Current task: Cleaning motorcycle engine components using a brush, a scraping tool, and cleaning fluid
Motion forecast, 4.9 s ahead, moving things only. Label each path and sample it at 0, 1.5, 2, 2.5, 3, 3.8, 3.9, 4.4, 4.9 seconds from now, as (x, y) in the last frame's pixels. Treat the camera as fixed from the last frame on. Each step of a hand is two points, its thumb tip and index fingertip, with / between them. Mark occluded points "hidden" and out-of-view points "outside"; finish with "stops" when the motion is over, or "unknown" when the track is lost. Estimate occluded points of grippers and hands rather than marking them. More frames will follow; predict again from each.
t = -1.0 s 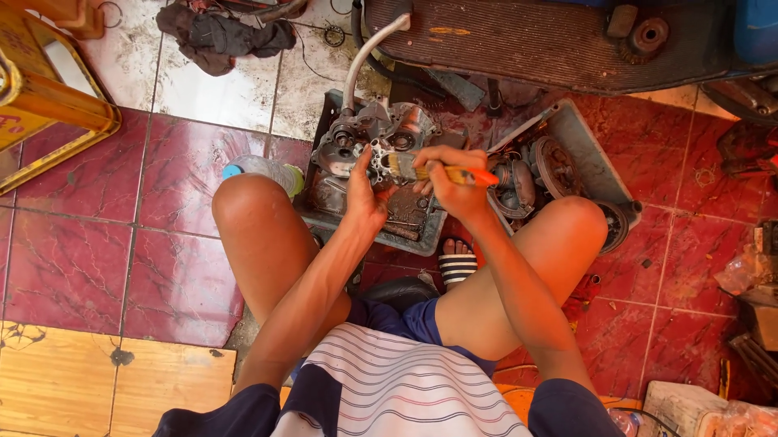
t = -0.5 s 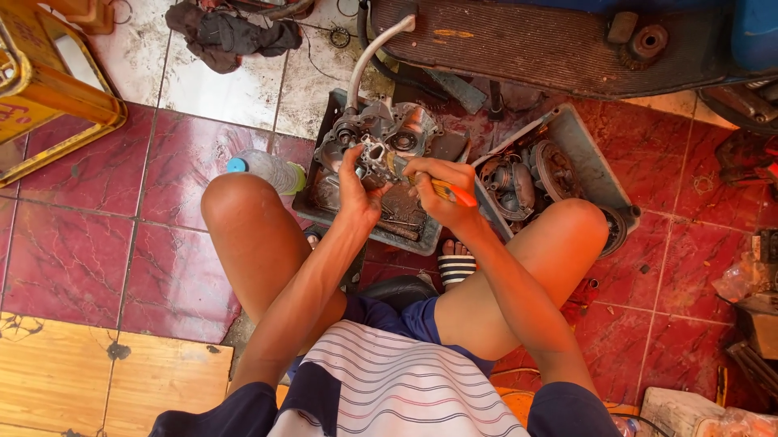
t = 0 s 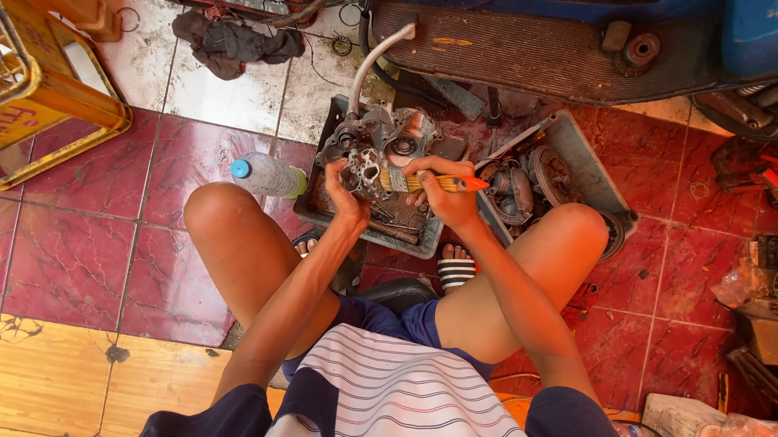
paintbrush with orange-tipped yellow handle: (434, 182) (417, 179) (417, 175) (420, 182) (409, 187) (415, 180) (413, 176) (415, 175) (404, 186)
left hand: (338, 161)/(352, 161) (355, 166)/(335, 163) (367, 172)/(361, 161) (368, 168)/(365, 157) (351, 159)/(352, 168) stops
right hand: (419, 175)/(403, 176) (399, 177)/(386, 181) (407, 168)/(390, 166) (401, 177)/(383, 178) (389, 181)/(371, 182) (400, 170)/(383, 172) (389, 178)/(392, 200) (399, 171)/(381, 173) (391, 180)/(375, 179)

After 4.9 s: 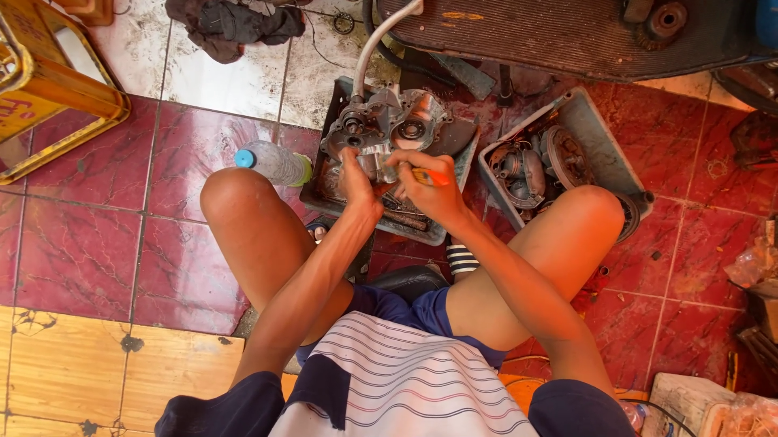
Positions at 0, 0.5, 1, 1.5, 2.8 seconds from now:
paintbrush with orange-tipped yellow handle: (417, 175) (433, 162) (434, 163) (436, 160) (448, 155)
left hand: (358, 146)/(362, 161) (361, 148)/(363, 160) (354, 151)/(363, 157) (359, 150)/(366, 149) (363, 163)/(380, 134)
right hand: (403, 169)/(387, 169) (417, 164)/(402, 169) (420, 157)/(405, 167) (424, 152)/(407, 153) (437, 140)/(424, 152)

